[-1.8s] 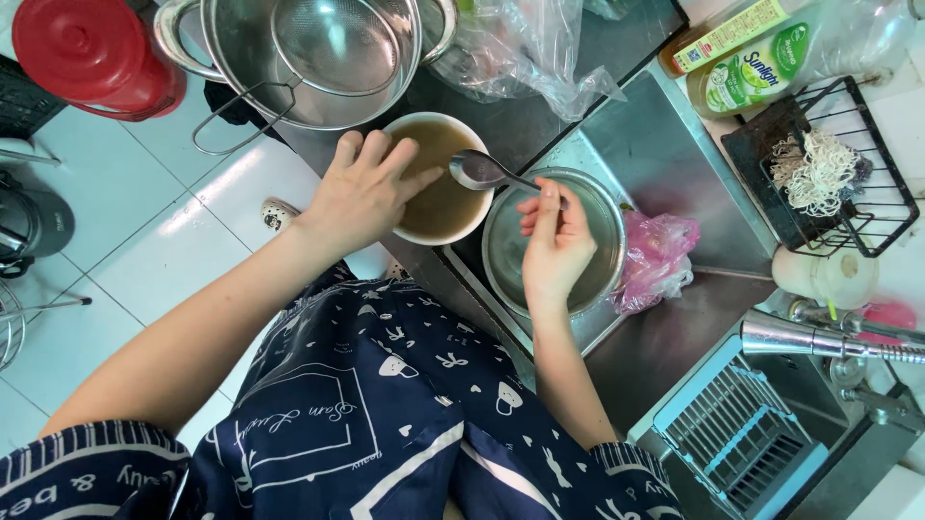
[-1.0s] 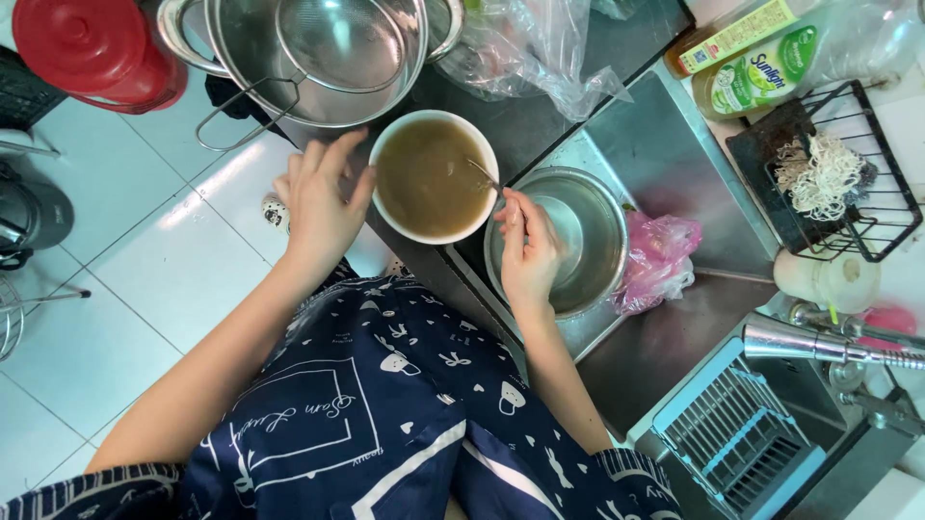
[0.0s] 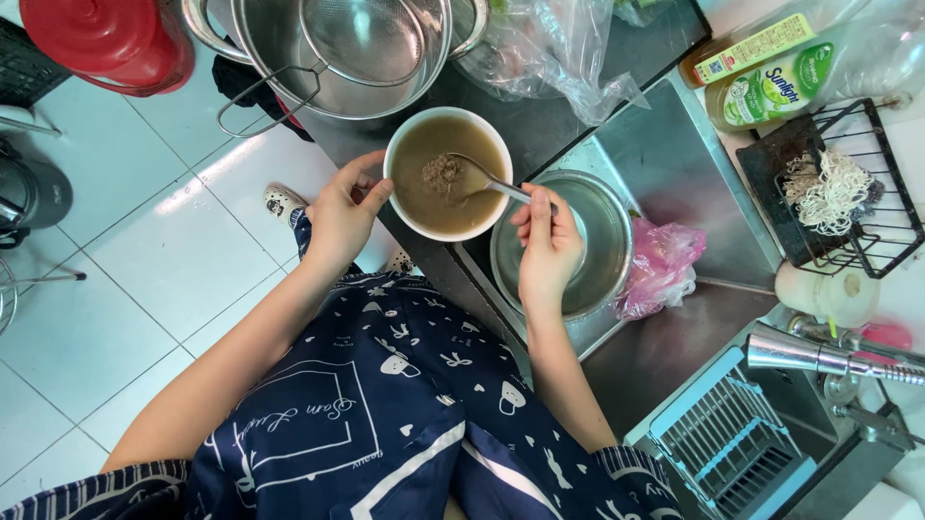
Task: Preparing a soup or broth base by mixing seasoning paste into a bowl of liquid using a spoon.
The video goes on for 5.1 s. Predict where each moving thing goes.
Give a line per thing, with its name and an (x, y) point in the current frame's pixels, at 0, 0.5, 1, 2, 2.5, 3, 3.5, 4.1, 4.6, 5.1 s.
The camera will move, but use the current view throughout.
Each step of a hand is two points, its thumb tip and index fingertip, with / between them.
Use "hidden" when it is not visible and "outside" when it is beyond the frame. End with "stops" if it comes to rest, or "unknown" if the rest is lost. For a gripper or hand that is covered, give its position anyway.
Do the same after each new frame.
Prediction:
metal spoon: (493, 183) (476, 194) (487, 168) (480, 134) (496, 168) (461, 164) (479, 130) (473, 188) (478, 135) (473, 190)
left hand: (391, 186)/(386, 158) (390, 184)/(385, 154) (380, 181)/(374, 151) (373, 170)/(367, 135) (375, 169)/(369, 134) (374, 169)/(367, 134) (373, 171)/(365, 136) stops
right hand: (541, 195)/(524, 190) (510, 198)/(502, 190) (517, 163)/(510, 165) (503, 130)/(501, 132) (518, 168)/(517, 170) (482, 167)/(481, 160) (506, 138)/(505, 133) (492, 183)/(489, 182) (505, 140)/(503, 136) (492, 184)/(489, 184)

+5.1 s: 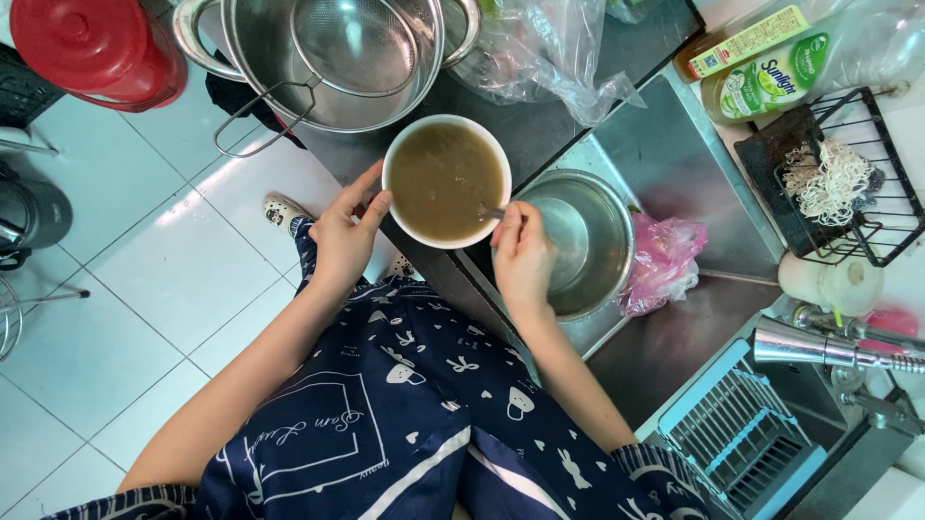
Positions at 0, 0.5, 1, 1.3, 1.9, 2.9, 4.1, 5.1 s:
metal spoon: (491, 214) (500, 175) (497, 220) (492, 211) (511, 183) (482, 230) (469, 236) (482, 219)
right hand: (510, 209)/(506, 208) (524, 177)/(523, 173) (518, 214)/(511, 217) (527, 208)/(512, 215) (560, 198)/(549, 190) (488, 240)/(494, 234) (494, 225)/(488, 235) (495, 219)/(498, 219)

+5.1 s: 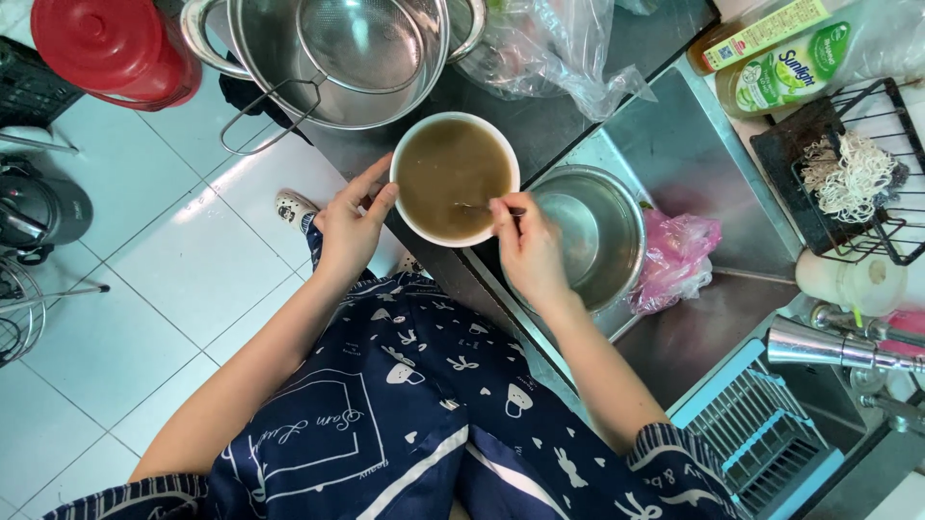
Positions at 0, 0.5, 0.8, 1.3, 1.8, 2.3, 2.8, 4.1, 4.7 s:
metal spoon: (483, 207) (479, 232) (492, 216) (448, 206) (474, 235) (475, 198) (452, 228) (465, 241) (469, 200)
right hand: (495, 206)/(499, 206) (496, 222)/(500, 226) (506, 215)/(513, 217) (465, 207)/(464, 214) (493, 220)/(498, 230) (499, 189)/(490, 199) (470, 218)/(470, 230) (482, 232)/(481, 238) (486, 203)/(479, 205)

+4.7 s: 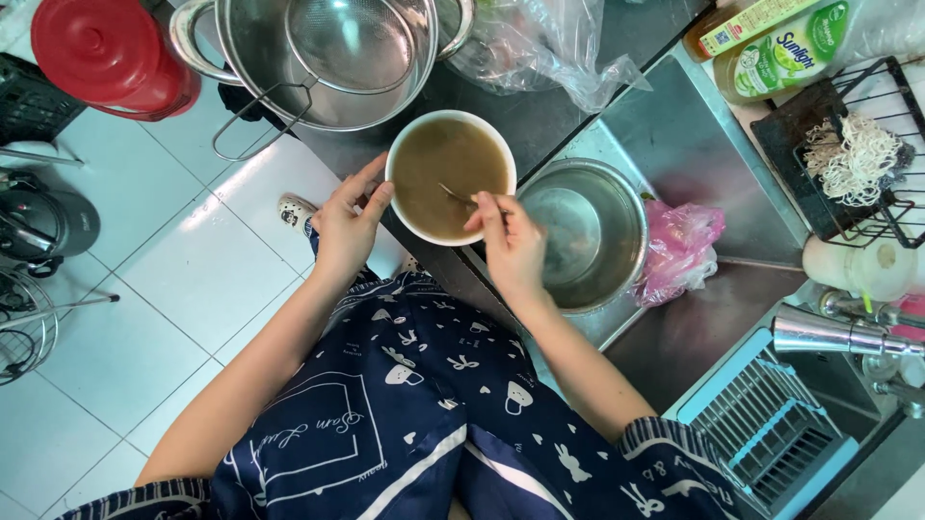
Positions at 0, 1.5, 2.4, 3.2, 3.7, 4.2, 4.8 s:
metal spoon: (464, 201) (443, 218) (475, 212) (479, 242) (456, 219) (468, 245) (465, 212)
right hand: (481, 203)/(475, 205) (464, 224)/(462, 225) (489, 213)/(492, 213) (503, 226)/(507, 238) (474, 218)/(475, 221) (501, 227)/(497, 237) (476, 215)/(482, 218)

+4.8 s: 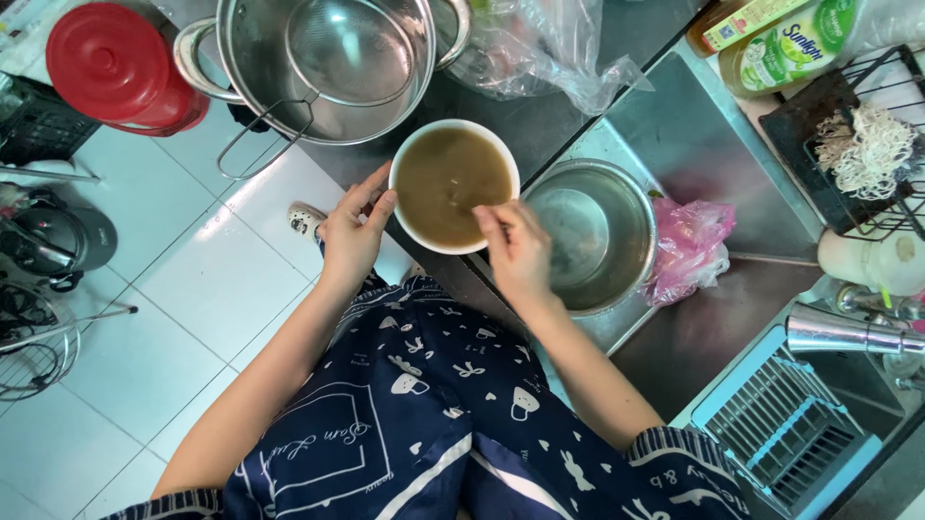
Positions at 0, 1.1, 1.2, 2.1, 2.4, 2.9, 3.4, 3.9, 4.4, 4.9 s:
metal spoon: (468, 211) (485, 222) (475, 213) (486, 240) (471, 220) (466, 254) (500, 223) (490, 223) (506, 202) (507, 211)
right hand: (479, 214)/(485, 216) (501, 213)/(505, 223) (493, 211)/(491, 215) (495, 234)/(504, 241) (481, 221)/(487, 226) (486, 243)/(487, 247) (508, 220)/(515, 222) (507, 223)/(490, 217) (542, 214)/(526, 202) (522, 220)/(513, 211)

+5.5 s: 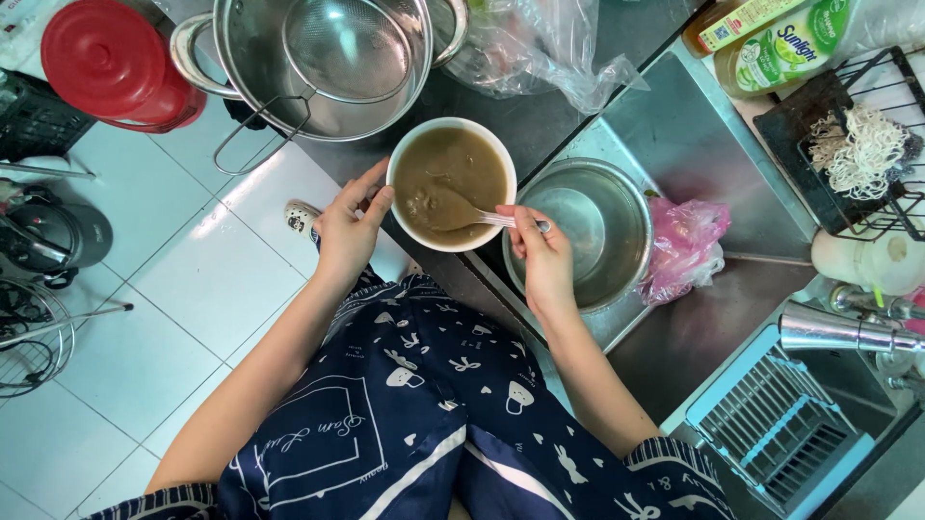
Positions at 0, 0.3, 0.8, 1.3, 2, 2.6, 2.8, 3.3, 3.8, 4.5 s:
metal spoon: (484, 217) (490, 206) (480, 205) (442, 221) (477, 228) (479, 246) (487, 235) (448, 238) (483, 232) (465, 247)
right hand: (521, 212)/(499, 210) (535, 204)/(512, 201) (507, 213)/(502, 204) (451, 237)/(452, 227) (477, 239)/(481, 233) (480, 255)/(487, 251) (488, 243)/(497, 240) (457, 243)/(462, 243) (479, 244)/(490, 240) (466, 254)/(477, 251)

